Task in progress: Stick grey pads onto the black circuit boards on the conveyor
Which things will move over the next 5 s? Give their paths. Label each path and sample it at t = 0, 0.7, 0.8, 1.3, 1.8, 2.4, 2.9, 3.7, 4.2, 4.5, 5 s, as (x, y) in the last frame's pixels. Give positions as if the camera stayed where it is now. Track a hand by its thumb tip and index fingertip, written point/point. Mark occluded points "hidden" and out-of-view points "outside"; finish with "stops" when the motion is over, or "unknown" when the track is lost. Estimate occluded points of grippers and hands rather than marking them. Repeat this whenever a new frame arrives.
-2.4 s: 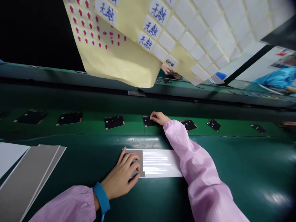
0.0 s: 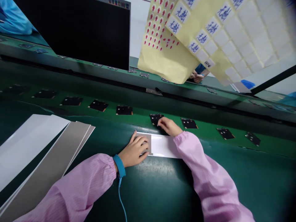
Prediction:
small grey pad: (158, 125) (164, 119) (166, 117) (171, 120) hidden hidden hidden hidden hidden hidden hidden
small grey pad: hidden hidden hidden hidden hidden hidden hidden (154, 152) (168, 117) (169, 118) (171, 120)
right hand: (159, 125)/(159, 127) (165, 118)/(164, 119) (168, 119)/(165, 118) (173, 124)/(170, 122) (152, 159)/(153, 152) (153, 162)/(153, 159) (161, 155)/(158, 153) (155, 154)/(155, 155) (169, 116)/(169, 117) (170, 118)/(170, 118) (177, 125)/(170, 119)

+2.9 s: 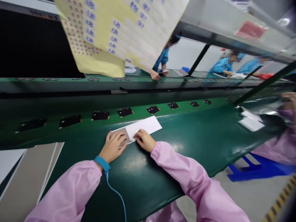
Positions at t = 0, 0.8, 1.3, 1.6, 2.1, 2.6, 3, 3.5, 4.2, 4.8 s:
small grey pad: hidden (131, 140) (136, 109) (138, 110) (139, 111) hidden hidden hidden hidden hidden
small grey pad: hidden hidden hidden hidden hidden hidden (126, 129) (128, 126) (141, 110) hidden
right hand: (137, 139)/(134, 139) (132, 141)/(132, 142) (137, 108)/(136, 109) (138, 109)/(138, 110) (145, 113)/(138, 110) (147, 112)/(142, 111) (128, 130)/(126, 130) (129, 122)/(129, 124) (141, 109)/(141, 110) (136, 121)/(133, 122)

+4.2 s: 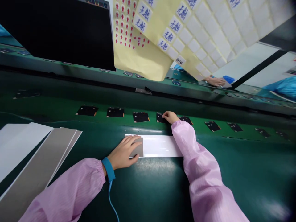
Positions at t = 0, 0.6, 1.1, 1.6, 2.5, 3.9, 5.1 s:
small grey pad: hidden hidden (142, 138) (156, 118) hidden hidden hidden
right hand: (163, 117)/(163, 117) (155, 130)/(152, 130) (144, 137)/(143, 139) (157, 116)/(157, 118) (153, 132)/(150, 132) (156, 115)/(155, 116) (144, 141)/(143, 142)

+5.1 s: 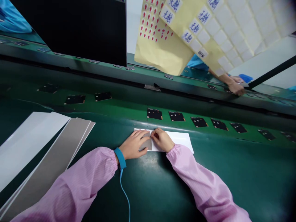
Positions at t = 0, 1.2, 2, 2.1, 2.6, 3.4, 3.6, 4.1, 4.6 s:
small grey pad: (151, 136) (166, 114) (175, 116) (177, 116) hidden hidden hidden hidden hidden
right hand: (153, 136)/(152, 137) (167, 114)/(166, 114) (178, 118)/(174, 117) (179, 118)/(176, 117) (150, 148)/(150, 138) (150, 151)/(151, 150) (154, 150)/(155, 152) (154, 140)/(152, 139) (153, 137)/(152, 139)

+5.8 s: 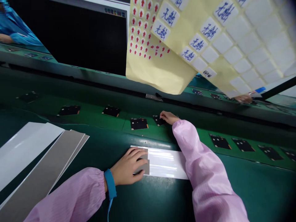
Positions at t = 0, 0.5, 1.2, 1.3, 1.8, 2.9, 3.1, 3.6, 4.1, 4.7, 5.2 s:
small grey pad: hidden hidden hidden hidden (148, 159) (171, 128) (172, 130) hidden hidden hidden hidden
small grey pad: hidden hidden hidden hidden hidden hidden hidden hidden hidden (148, 161) (167, 121)
right hand: (161, 117)/(160, 118) (167, 120)/(164, 118) (154, 161)/(151, 159) (154, 161)/(150, 160) (150, 158)/(149, 161) (172, 129)/(169, 128) (177, 134)/(170, 130) (203, 140)/(195, 132) (165, 155)/(161, 154) (151, 160)/(149, 163) (168, 121)/(167, 122)

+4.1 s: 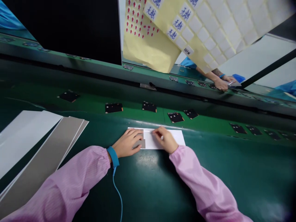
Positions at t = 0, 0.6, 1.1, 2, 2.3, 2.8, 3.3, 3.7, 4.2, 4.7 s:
small grey pad: hidden (144, 139) (160, 107) (167, 109) hidden hidden hidden hidden hidden hidden
small grey pad: hidden hidden hidden hidden hidden (143, 139) (148, 113) (152, 113) (155, 113) hidden
right hand: (158, 133)/(155, 132) (147, 137)/(146, 140) (161, 106)/(161, 107) (171, 116)/(166, 110) (149, 137)/(146, 137) (145, 139)/(145, 141) (149, 112)/(149, 113) (153, 113)/(152, 114) (162, 119)/(154, 114) (170, 124)/(159, 120)

